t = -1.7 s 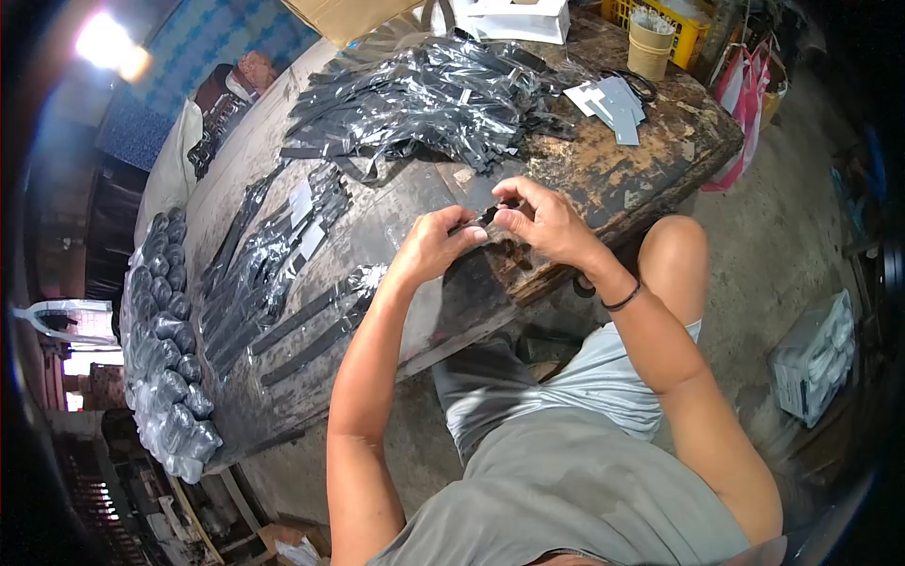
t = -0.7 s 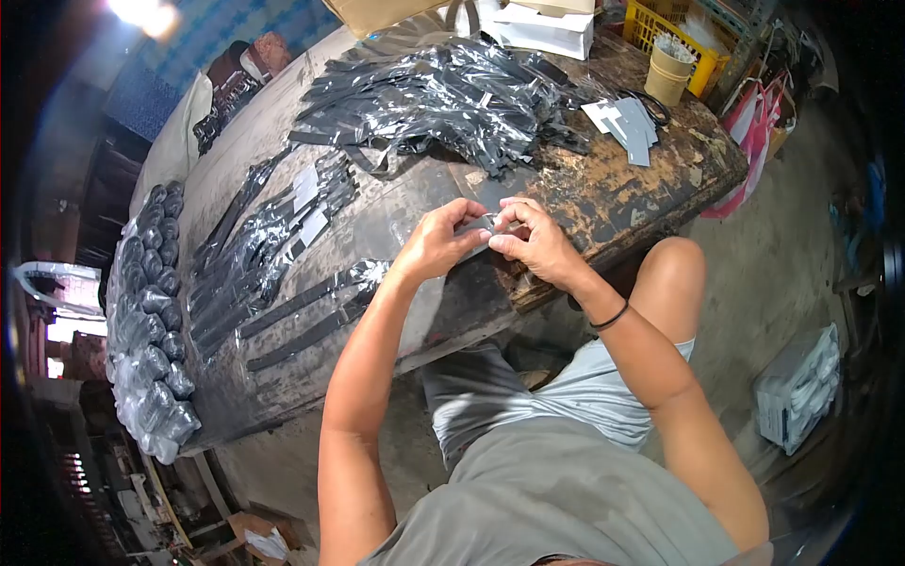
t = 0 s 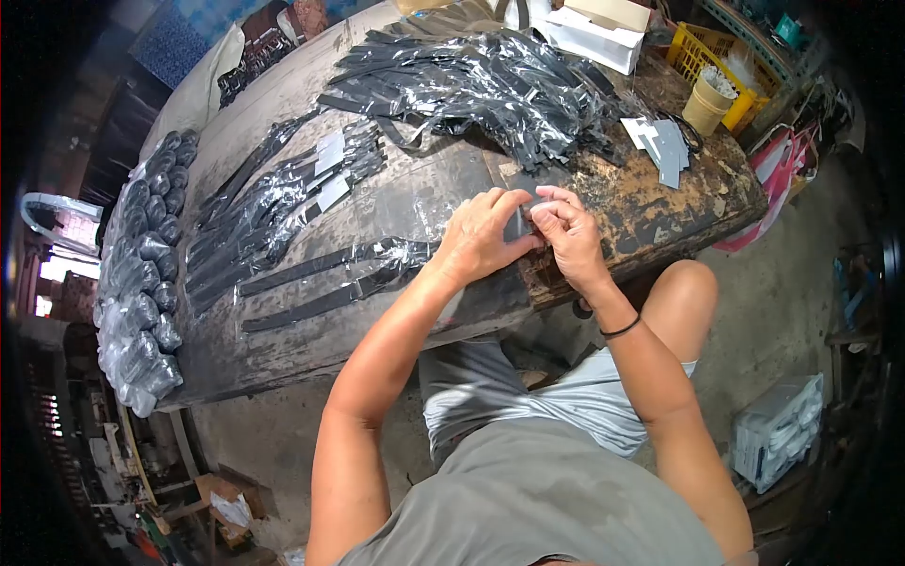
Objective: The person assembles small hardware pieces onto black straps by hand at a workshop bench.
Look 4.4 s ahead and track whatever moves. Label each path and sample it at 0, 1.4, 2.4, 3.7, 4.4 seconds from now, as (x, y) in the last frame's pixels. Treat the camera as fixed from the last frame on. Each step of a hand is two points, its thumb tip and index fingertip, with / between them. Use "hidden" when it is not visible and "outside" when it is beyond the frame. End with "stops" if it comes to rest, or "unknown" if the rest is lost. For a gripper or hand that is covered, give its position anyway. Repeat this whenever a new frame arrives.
black strap in clear plastic sleeve with gray tag: (392, 260) (394, 262) (390, 268) (426, 270) (250, 236)
left hand: (532, 240)/(527, 198) (509, 253)/(490, 209) (525, 254)/(507, 208) (310, 351)/(296, 324) (169, 293)/(144, 263)
right hand: (536, 213)/(530, 214) (554, 204)/(554, 210) (553, 206)/(522, 221) (627, 165)/(608, 174) (365, 118)/(359, 131)

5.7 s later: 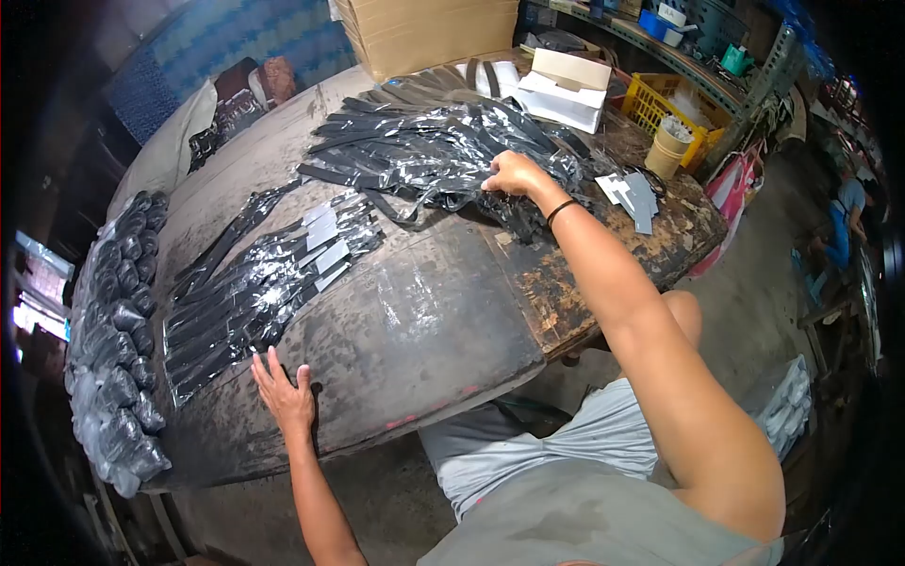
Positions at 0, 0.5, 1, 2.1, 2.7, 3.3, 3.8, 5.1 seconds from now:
black strap in clear plastic sleeve with gray tag: (481, 187) (429, 84) (481, 119) (455, 177) (454, 175) (455, 173) (454, 173) (443, 176)
right hand: (484, 190)/(495, 170) (439, 45)/(440, 48) (478, 69)/(478, 69) (483, 174)/(473, 162) (489, 164)/(470, 160) (481, 163)/(470, 160) (480, 161)/(466, 158) (480, 175)/(478, 169)

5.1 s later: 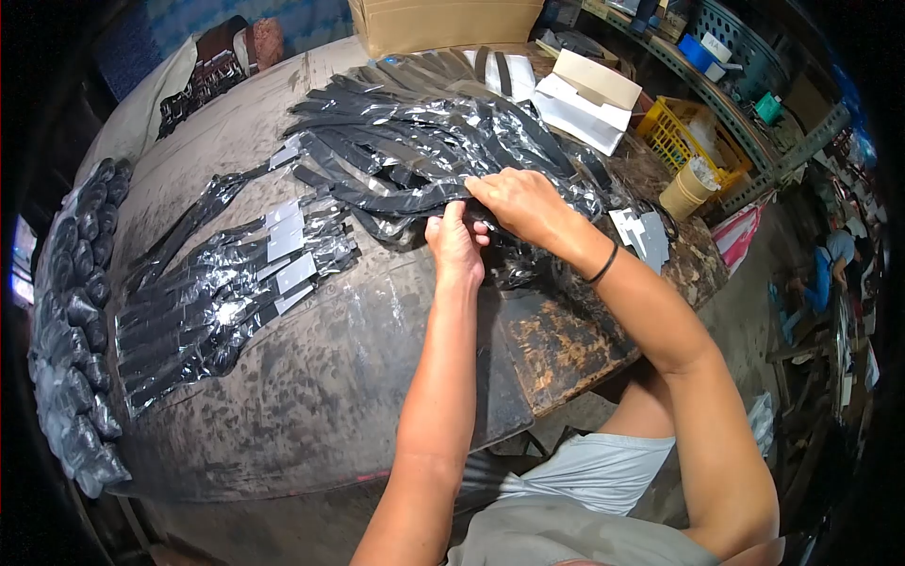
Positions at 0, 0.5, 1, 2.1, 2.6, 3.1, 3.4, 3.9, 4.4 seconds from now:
right hand: (489, 199)/(487, 191) (492, 213)/(480, 189) (487, 204)/(488, 197) (500, 179)/(488, 160) (483, 197)/(473, 180) (476, 198)/(478, 192) (474, 193)/(474, 184) (468, 188)/(468, 176) (478, 174)/(469, 164)

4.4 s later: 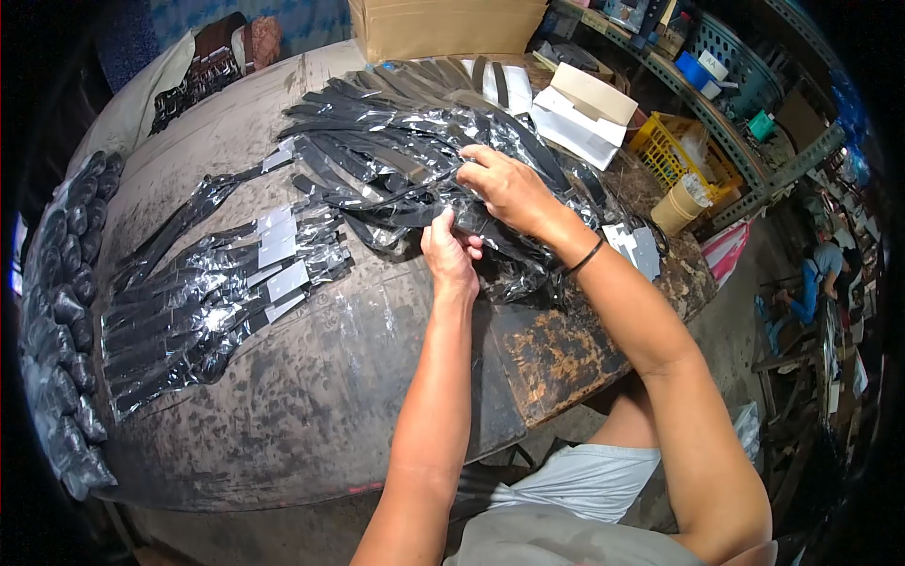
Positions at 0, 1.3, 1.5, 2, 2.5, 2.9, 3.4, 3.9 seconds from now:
black strap in clear plastic sleeve with gray tag: (441, 201) (529, 146) (618, 103) hidden (772, 522) (651, 501) (369, 416) (356, 400)
left hand: (444, 206)/(454, 211) (467, 206)/(454, 227) (500, 265)/(458, 287) (706, 380)/(699, 291) (676, 552)/(712, 482) (548, 546)/(552, 486) (213, 486)/(199, 446) (375, 430)/(351, 381)
right hand: (477, 187)/(468, 176) (634, 126)/(621, 96) (704, 80)/(697, 48) unknown

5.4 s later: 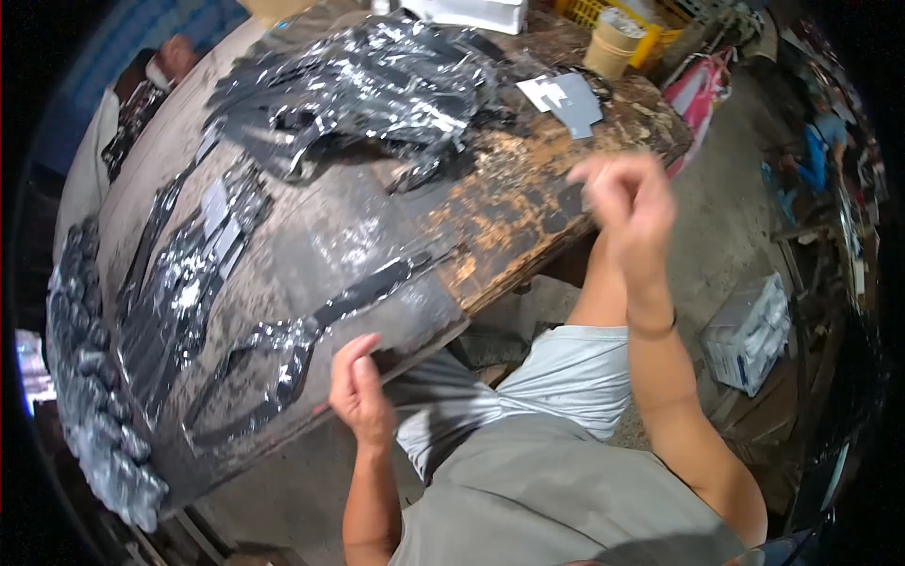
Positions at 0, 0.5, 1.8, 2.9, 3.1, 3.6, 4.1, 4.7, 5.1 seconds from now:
black strap in clear plastic sleeve with gray tag: (300, 334) (300, 334) (304, 337) (312, 343) (318, 342) (319, 343) (311, 346) (318, 343) (311, 346)
left hand: (363, 359)/(371, 341) (372, 379)/(403, 369) (391, 297)/(364, 295) (438, 275)/(424, 247) (431, 278)/(420, 250) (415, 281)/(409, 251) (409, 308)/(398, 313) (436, 283)/(409, 271) (439, 277)/(413, 265)
right hand: (590, 181)/(599, 181) (472, 337)/(472, 322) (461, 202)/(446, 211) (448, 239)/(443, 228) (448, 249)/(436, 239) (443, 251)/(432, 241) (444, 252)/(429, 244) (445, 251)/(432, 242) (460, 261)/(461, 259)

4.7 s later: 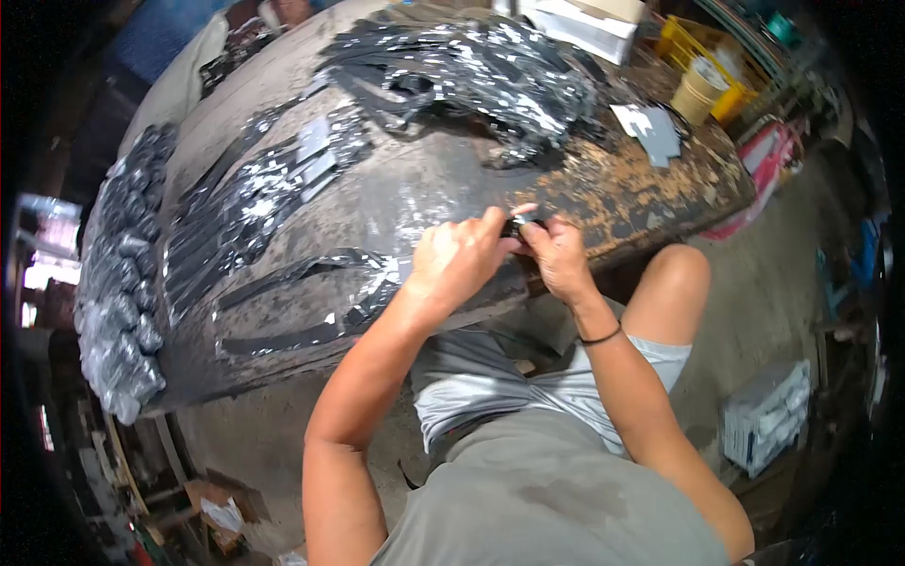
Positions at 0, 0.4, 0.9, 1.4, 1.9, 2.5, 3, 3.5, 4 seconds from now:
black strap in clear plastic sleeve with gray tag: (382, 277) (372, 279) (375, 286) (381, 275) (389, 272) (391, 274) (369, 279) (350, 284) (347, 286)
left hand: (513, 245)/(493, 227) (515, 244)/(496, 227) (509, 264)/(494, 249) (495, 256)/(492, 249) (504, 259)/(500, 250) (504, 251)/(500, 234) (498, 261)/(485, 234) (474, 265)/(466, 255) (474, 269)/(464, 251)
right hand: (526, 223)/(516, 214) (537, 235)/(537, 236) (530, 227)/(539, 219) (524, 247)/(513, 238) (521, 253)/(515, 235) (524, 260)/(514, 227) (547, 235)/(553, 218) (542, 241)/(543, 229) (535, 248)/(533, 241)

